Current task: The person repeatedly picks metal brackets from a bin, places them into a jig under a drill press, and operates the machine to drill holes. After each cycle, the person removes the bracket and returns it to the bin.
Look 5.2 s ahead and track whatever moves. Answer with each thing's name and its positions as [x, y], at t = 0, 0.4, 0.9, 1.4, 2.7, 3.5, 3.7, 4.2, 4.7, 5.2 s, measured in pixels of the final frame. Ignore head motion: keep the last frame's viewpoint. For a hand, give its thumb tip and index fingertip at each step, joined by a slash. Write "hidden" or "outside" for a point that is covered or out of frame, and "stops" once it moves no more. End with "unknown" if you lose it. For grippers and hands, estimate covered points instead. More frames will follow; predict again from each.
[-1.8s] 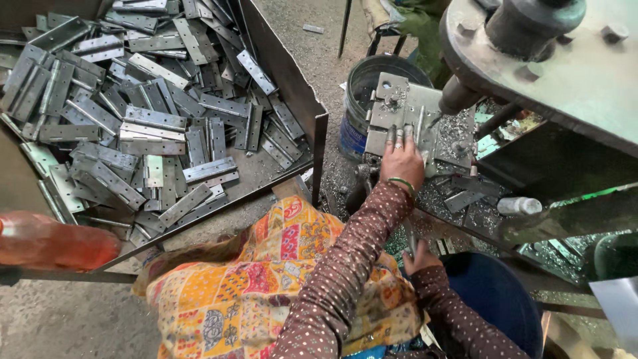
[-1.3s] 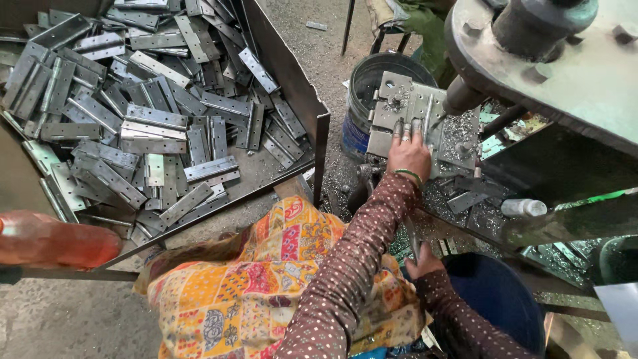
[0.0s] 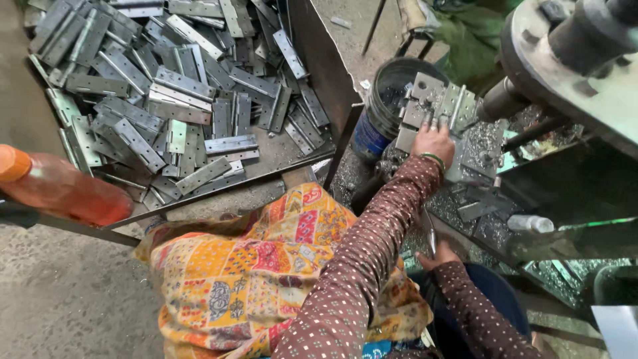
steel hinge with holes: [203, 177] [203, 177] [203, 177] [203, 177] [278, 153] [441, 139] [439, 146] [447, 141] [444, 147] [447, 133]
drill press feed lever: [429, 231] [429, 228] [430, 231] [440, 220] [426, 211] [429, 221] [427, 220] [435, 216] [428, 229] [425, 234]
left hand: [445, 144]/[442, 137] [443, 148]/[438, 147] [405, 160]/[403, 147] [239, 152]/[233, 133] [262, 161]/[251, 145] [439, 157]/[434, 149] [434, 167]/[431, 158] stops
right hand: [417, 251]/[439, 244] [416, 250]/[437, 244] [419, 247]/[440, 245] [433, 246]/[457, 236] [422, 237]/[445, 227] [417, 243]/[443, 233] [416, 244]/[441, 236] [422, 244]/[447, 231] [419, 244]/[439, 226] [412, 252]/[435, 244]

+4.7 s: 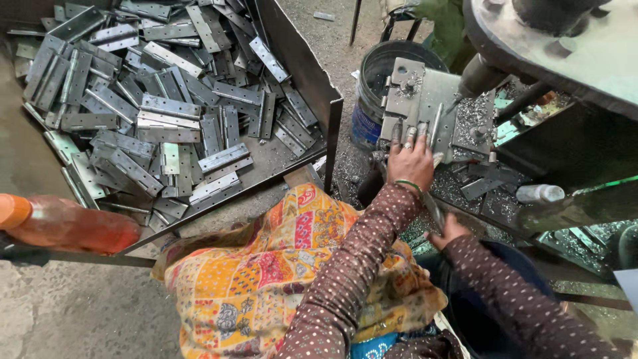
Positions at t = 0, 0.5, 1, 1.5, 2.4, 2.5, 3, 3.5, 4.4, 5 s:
steel hinge with holes: [436, 126] [437, 111] [437, 88] [442, 76] [419, 122] [397, 125] [436, 135] [431, 122] [433, 108] [437, 98]
drill press feed lever: [434, 211] [432, 218] [424, 212] [423, 213] [440, 215] [440, 215] [440, 215] [424, 223] [430, 214] [427, 218]
left hand: [431, 150]/[423, 139] [427, 147]/[424, 136] [429, 132]/[427, 128] [427, 118]/[426, 113] [454, 136]/[446, 129] [440, 132]/[436, 122] [431, 157]/[426, 137] [425, 149]/[422, 132] [427, 146]/[423, 133] [432, 132]/[428, 123]
right hand: [427, 229]/[446, 206] [421, 237]/[444, 225] [413, 233]/[434, 217] [411, 233]/[430, 222] [454, 208]/[475, 198] [455, 209]/[471, 200] [451, 212]/[466, 199] [412, 239]/[432, 225] [418, 233]/[438, 222] [415, 236]/[434, 226]

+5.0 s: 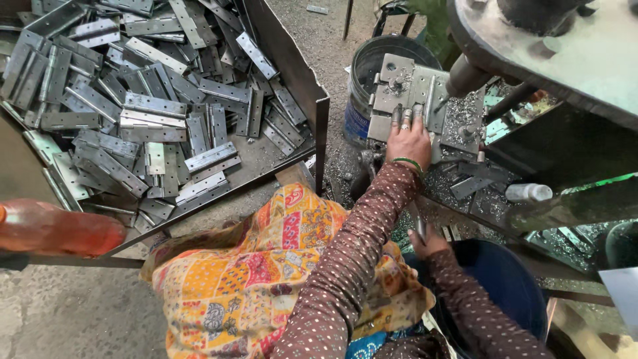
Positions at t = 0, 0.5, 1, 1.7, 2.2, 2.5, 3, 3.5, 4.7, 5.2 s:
steel hinge with holes: [429, 101] [430, 97] [426, 84] hidden hidden hidden hidden hidden [428, 75] [428, 75]
steel hinge with holes: [202, 188] [202, 188] [202, 188] [202, 188] [202, 188] [202, 188] [202, 188] [202, 188] [202, 188] [218, 166]
drill press feed lever: [419, 221] [419, 217] [418, 211] [418, 214] [418, 214] [418, 214] [418, 214] [418, 214] [428, 181] [428, 187]
left hand: [422, 135]/[419, 126] [422, 141]/[418, 129] [417, 122]/[415, 114] [404, 203]/[399, 201] [393, 211]/[386, 207] [391, 210]/[387, 207] [391, 207]/[389, 204] [392, 214]/[390, 212] [194, 185]/[144, 180] [222, 174]/[226, 161]
right hand: [407, 238]/[426, 229] [408, 236]/[429, 227] [409, 232]/[430, 222] [474, 198]/[482, 185] [397, 283]/[398, 273] [337, 304]/[329, 296] [316, 309]/[308, 300] [411, 201]/[425, 188] [446, 194]/[466, 198] [423, 206]/[442, 191]

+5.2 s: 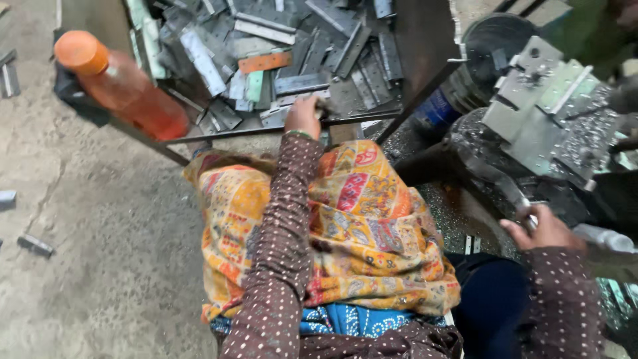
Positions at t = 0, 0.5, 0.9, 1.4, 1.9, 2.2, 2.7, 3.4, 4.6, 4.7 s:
steel hinge with holes: [311, 102] [499, 148] [534, 144] [543, 139] [546, 139] [543, 142] [545, 126] [544, 122] [563, 103] [571, 92]
drill press feed lever: [518, 202] [512, 207] [506, 212] [511, 212] [479, 230] [490, 220] [495, 212] [470, 230] [465, 232] [469, 221]
left hand: [310, 111]/[319, 100] [472, 167]/[484, 154] [523, 182]/[520, 157] [523, 173]/[519, 162] [523, 173]/[514, 169] [524, 170]/[519, 164] [531, 151]/[521, 143] [526, 151]/[515, 147] [536, 131]/[525, 133] [535, 133]/[525, 136]
right hand: [500, 218]/[523, 211] [485, 228]/[522, 200] [490, 225]/[518, 205] [492, 224]/[522, 200] [456, 244]/[481, 237] [470, 241]/[497, 235] [471, 238]/[498, 233] [457, 245]/[479, 239] [449, 246]/[474, 240] [448, 245]/[472, 240]

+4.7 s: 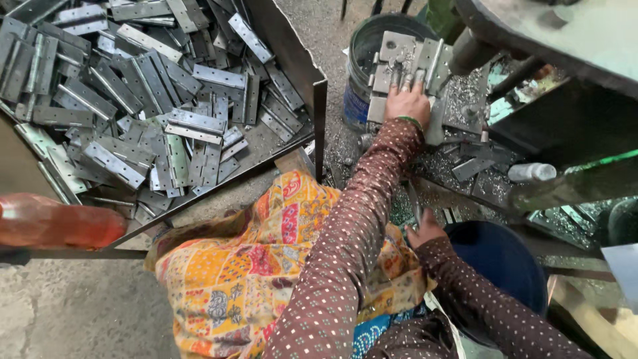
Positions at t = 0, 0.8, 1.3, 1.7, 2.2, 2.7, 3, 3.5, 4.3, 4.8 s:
steel hinge with holes: [433, 66] [438, 138] [411, 92] [427, 118] [425, 117] [429, 94] [428, 95] [435, 93] [430, 77] [430, 77]
drill press feed lever: [414, 203] [434, 208] [434, 208] [434, 208] [422, 215] [433, 192] [421, 213] [420, 221] [424, 207] [424, 203]
left hand: [421, 110]/[417, 115] [446, 152]/[443, 142] [400, 116]/[400, 90] [422, 148]/[419, 137] [420, 149]/[415, 148] [424, 130]/[418, 127] [419, 136]/[415, 131] [424, 133]/[421, 128] [386, 149]/[381, 132] [184, 171]/[165, 156]
right hand: [405, 233]/[425, 219] [448, 204]/[477, 187] [445, 207]/[467, 193] [444, 207]/[461, 192] [413, 231]/[435, 214] [424, 220]/[447, 206] [408, 232]/[430, 214] [407, 239]/[425, 231] [416, 231]/[441, 214] [422, 235]/[449, 215]

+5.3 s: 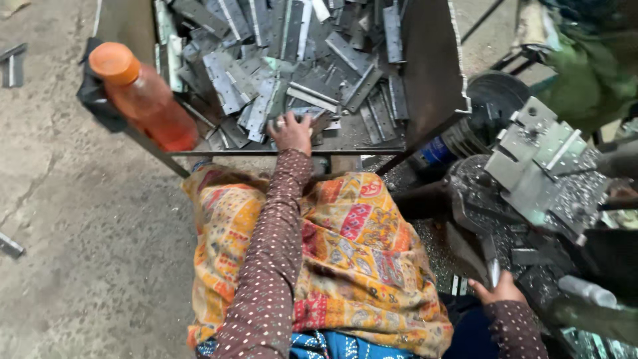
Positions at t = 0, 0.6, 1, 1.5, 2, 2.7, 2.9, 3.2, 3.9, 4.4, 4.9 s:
steel hinge with holes: [304, 122] [524, 143] [545, 209] [553, 197] [552, 180] [576, 162] [574, 167] [574, 168] [570, 160] [557, 236] [535, 180]
drill press feed lever: [490, 257] [493, 263] [495, 269] [467, 272] [467, 269] [474, 262] [487, 260] [469, 266] [484, 264] [515, 280] [515, 280]
left hand: [307, 128]/[306, 121] [509, 158]/[513, 143] [526, 238]/[533, 216] [531, 217]/[530, 205] [536, 201]/[532, 189] [543, 196]/[540, 189] [540, 202]/[543, 188] [540, 202]/[540, 188] [538, 186]/[542, 180] [540, 240]/[550, 230] [531, 196]/[537, 179]
right hand: [471, 282]/[503, 282] [470, 283]/[498, 283] [475, 283]/[501, 282] [452, 283]/[470, 285] [453, 282]/[472, 281] [455, 276]/[474, 275] [469, 279]/[494, 277] [451, 279]/[474, 279] [471, 276]/[489, 278] [537, 279]/[567, 279] [531, 277]/[552, 278]

